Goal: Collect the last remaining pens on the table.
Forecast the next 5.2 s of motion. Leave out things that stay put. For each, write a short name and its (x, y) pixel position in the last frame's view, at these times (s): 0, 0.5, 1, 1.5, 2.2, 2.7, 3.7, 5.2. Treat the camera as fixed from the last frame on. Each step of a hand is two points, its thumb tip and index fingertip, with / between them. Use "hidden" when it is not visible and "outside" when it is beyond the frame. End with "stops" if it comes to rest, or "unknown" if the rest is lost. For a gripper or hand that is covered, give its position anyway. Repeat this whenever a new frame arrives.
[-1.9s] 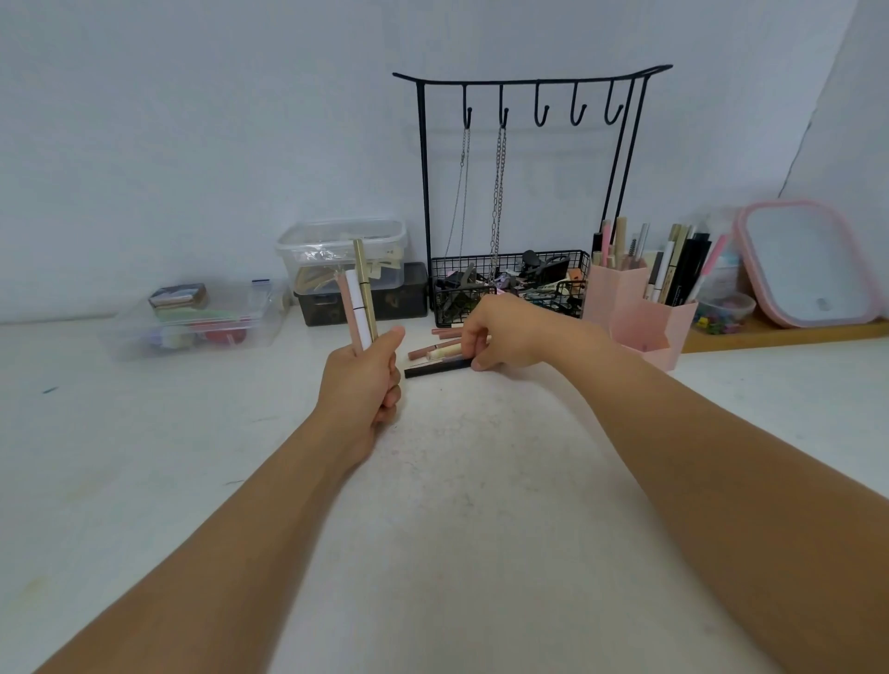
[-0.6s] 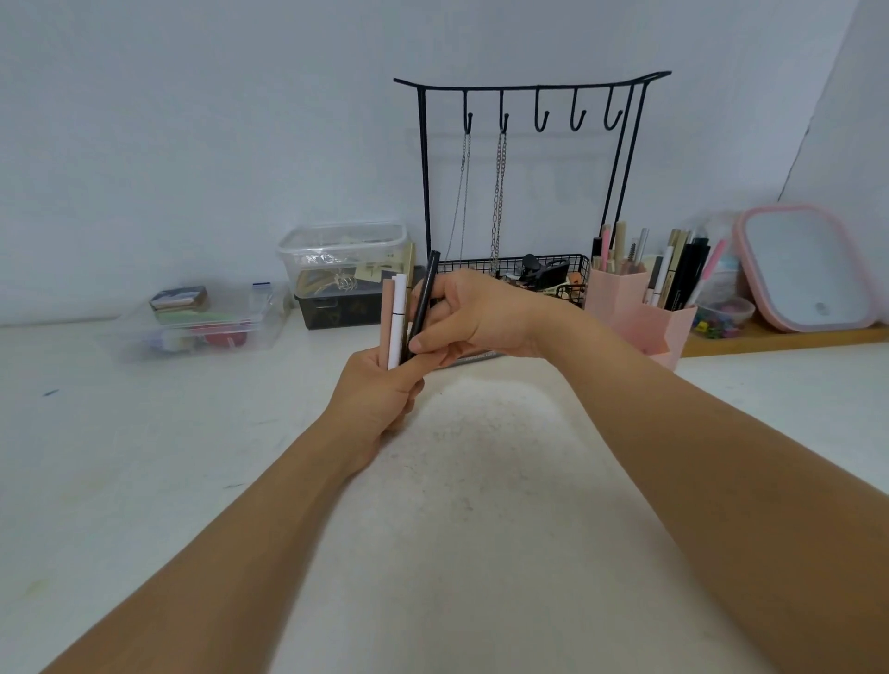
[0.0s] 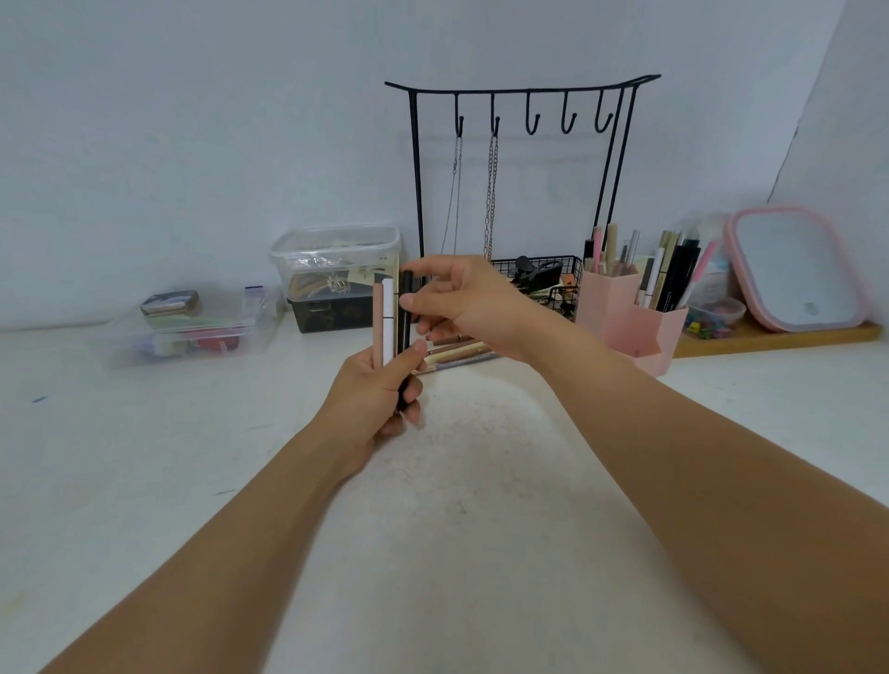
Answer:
bunch of assorted pens: (388, 338) (360, 332) (359, 334) (379, 332) (371, 331) (359, 331) (382, 332) (363, 331)
black pen: (404, 339) (370, 326) (366, 328) (386, 325) hidden hidden hidden hidden
slim gray pen: (460, 363) (460, 365) (463, 360) (395, 324) (379, 321) (366, 323) hidden hidden
tan pen: (461, 353) (461, 353) (461, 353) (461, 353) (461, 353) (482, 351) (426, 299) hidden
cream pen: (461, 356) (461, 356) (461, 356) (461, 356) (461, 356) (461, 356) (461, 356) (481, 362)
left hand: (424, 342)/(417, 367) (400, 331)/(376, 371) (401, 326)/(382, 372) (390, 300)/(407, 369) (416, 329)/(388, 369) (408, 331)/(394, 373) (425, 323)/(430, 373) (409, 340)/(381, 376)
right hand: (408, 304)/(399, 275) (472, 360)/(467, 362) (475, 361)/(474, 364) (397, 324)/(395, 330) (428, 326)/(430, 329) (489, 354)/(484, 344) (421, 301)/(417, 295) (492, 355)/(488, 346)

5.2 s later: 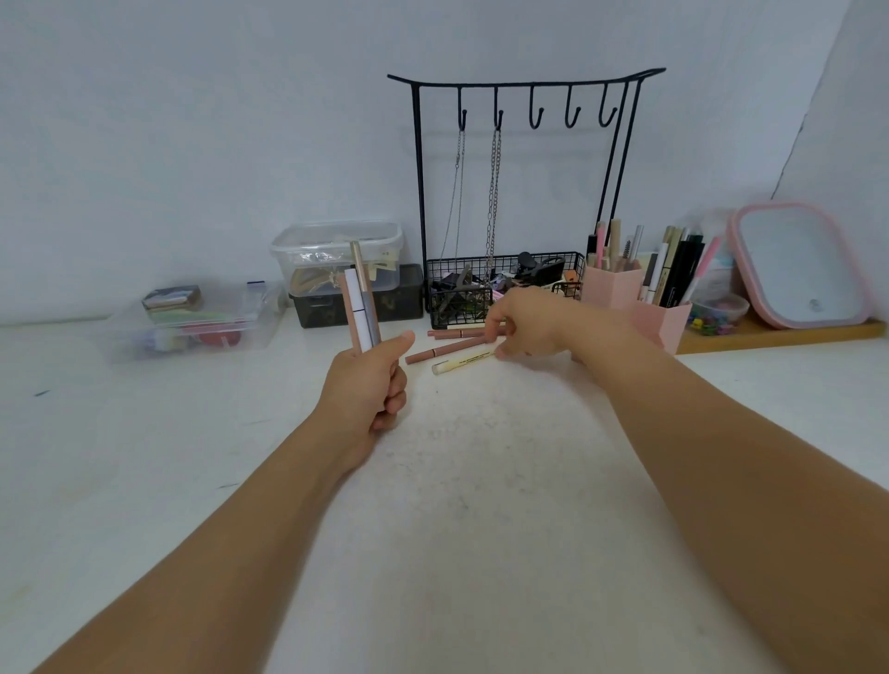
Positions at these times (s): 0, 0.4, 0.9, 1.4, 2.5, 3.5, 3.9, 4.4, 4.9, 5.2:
cream pen: (483, 357) (442, 315) (397, 313) (380, 316) (375, 325) hidden hidden hidden hidden hidden
dusty pink pen with silver band: (454, 347) (454, 347) (454, 347) (454, 347) (415, 291) (375, 318) (384, 320) stops
dusty pink pen with silver band: (472, 335) (472, 335) (472, 335) (472, 335) (472, 335) (472, 335) (480, 342) (481, 351) (441, 293) (399, 296)
slim reddish-brown pen: (472, 331) (472, 331) (472, 331) (472, 331) (472, 331) (472, 331) (480, 336) (483, 347) stops
left hand: (411, 335)/(383, 370) (412, 321)/(416, 358) (438, 342)/(414, 362) (421, 329)/(388, 366) (403, 324)/(423, 351) (412, 321)/(389, 349) (418, 323)/(396, 355) (418, 325)/(401, 353) (414, 318)/(407, 354) (421, 320)/(420, 350)
right hand: (494, 351)/(490, 341) (451, 327)/(454, 336) (400, 332)/(406, 338) (450, 315)/(449, 321) (418, 309)/(415, 306) (512, 322)/(494, 310) (496, 338)/(492, 332) (498, 353)/(496, 351) (454, 306)/(451, 312) (406, 319)/(398, 309)

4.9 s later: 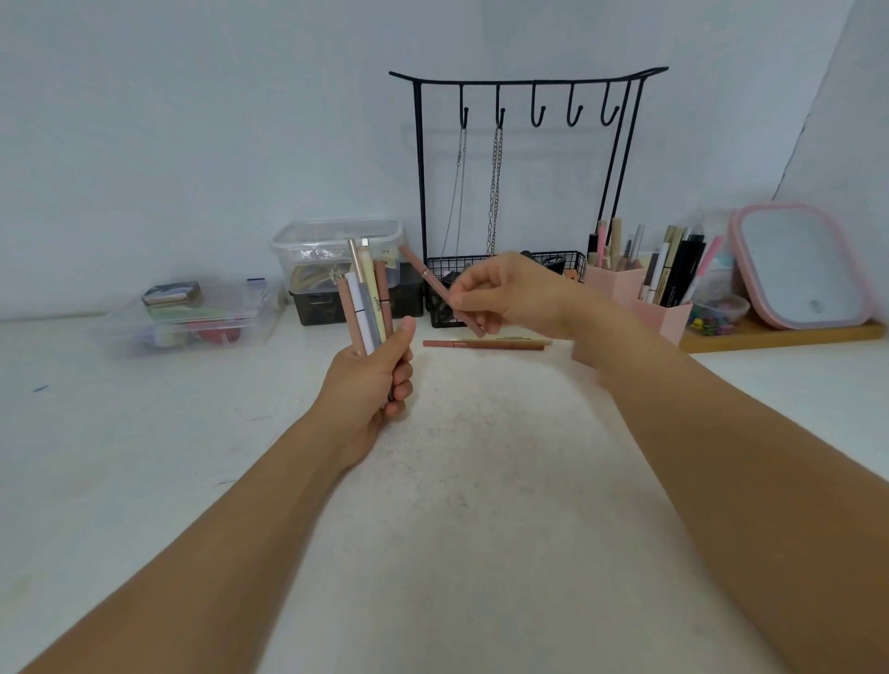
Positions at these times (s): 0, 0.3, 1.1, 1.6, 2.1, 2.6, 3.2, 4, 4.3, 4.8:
bunch of assorted pens: (371, 321) (374, 321) (372, 322) (373, 320) (372, 320) (381, 322) (379, 323) (371, 320) (384, 320) (403, 321)
dusty pink pen with silver band: (442, 290) (399, 293) (389, 317) (389, 316) (389, 312) (394, 317) hidden hidden hidden hidden
cream pen: (503, 341) (503, 341) (503, 341) (496, 340) (431, 278) (407, 317) (405, 318) (383, 299) (400, 317) hidden
slim reddish-brown pen: (483, 345) (483, 345) (483, 345) (483, 345) (483, 345) (483, 345) (483, 345) (412, 273) (399, 284) (427, 286)
left hand: (414, 316)/(407, 351) (421, 318)/(420, 348) (424, 327)/(418, 354) (423, 333)/(399, 352) (422, 323)/(420, 345) (429, 328)/(431, 352) (432, 329)/(422, 345) (424, 317)/(424, 343) (439, 337)/(429, 347) (437, 369)/(431, 369)
right hand: (454, 305)/(451, 310) (406, 317)/(398, 306) (437, 306)/(438, 312) (508, 339)/(510, 345) (433, 284)/(419, 283) (411, 327)/(407, 318) (479, 316)/(493, 322) (421, 309)/(415, 314) (409, 329)/(409, 327) (357, 311)/(357, 321)

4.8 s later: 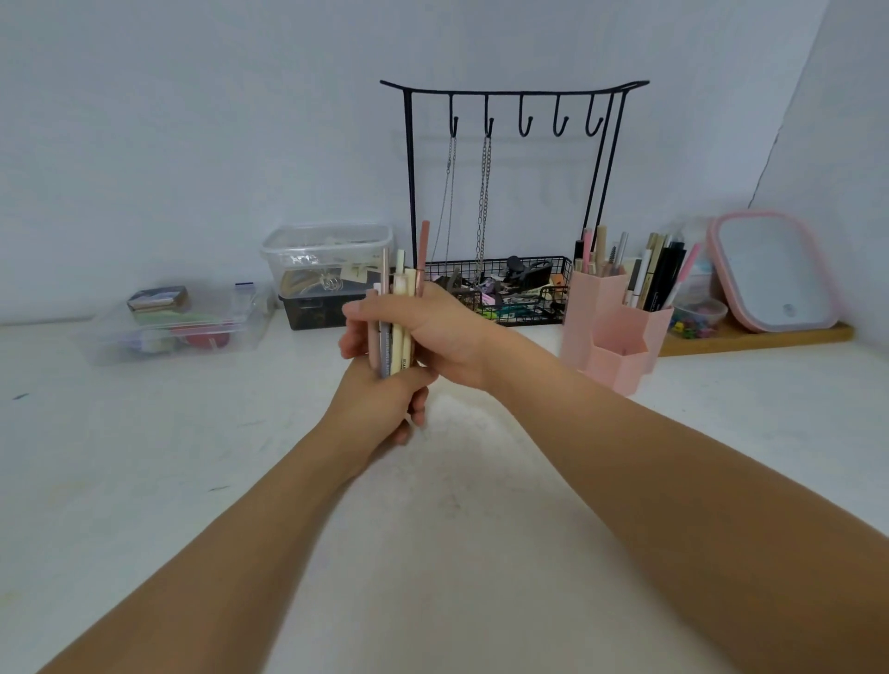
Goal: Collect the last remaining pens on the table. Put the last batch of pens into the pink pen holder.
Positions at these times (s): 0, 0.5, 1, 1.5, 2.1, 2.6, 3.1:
bunch of assorted pens: (396, 327) (490, 315) (615, 304) (620, 304) (584, 336) stops
slim reddish-brown pen: (420, 292) (517, 289) (648, 285) (646, 288) hidden hidden hidden
pink pen holder: (614, 328) (614, 328) (614, 328) (614, 328) (560, 356) (555, 354) (557, 345)
left hand: (428, 373)/(423, 373) (488, 393)/(457, 354) (475, 394)/(470, 387) (472, 393)/(469, 387) (477, 396)/(464, 371) stops
right hand: (350, 316)/(350, 326) (446, 287)/(455, 311) (571, 269)/(578, 283) (575, 285)/(584, 295) (556, 284)/(610, 235) (581, 263)/(681, 212) (527, 368)/(582, 302)

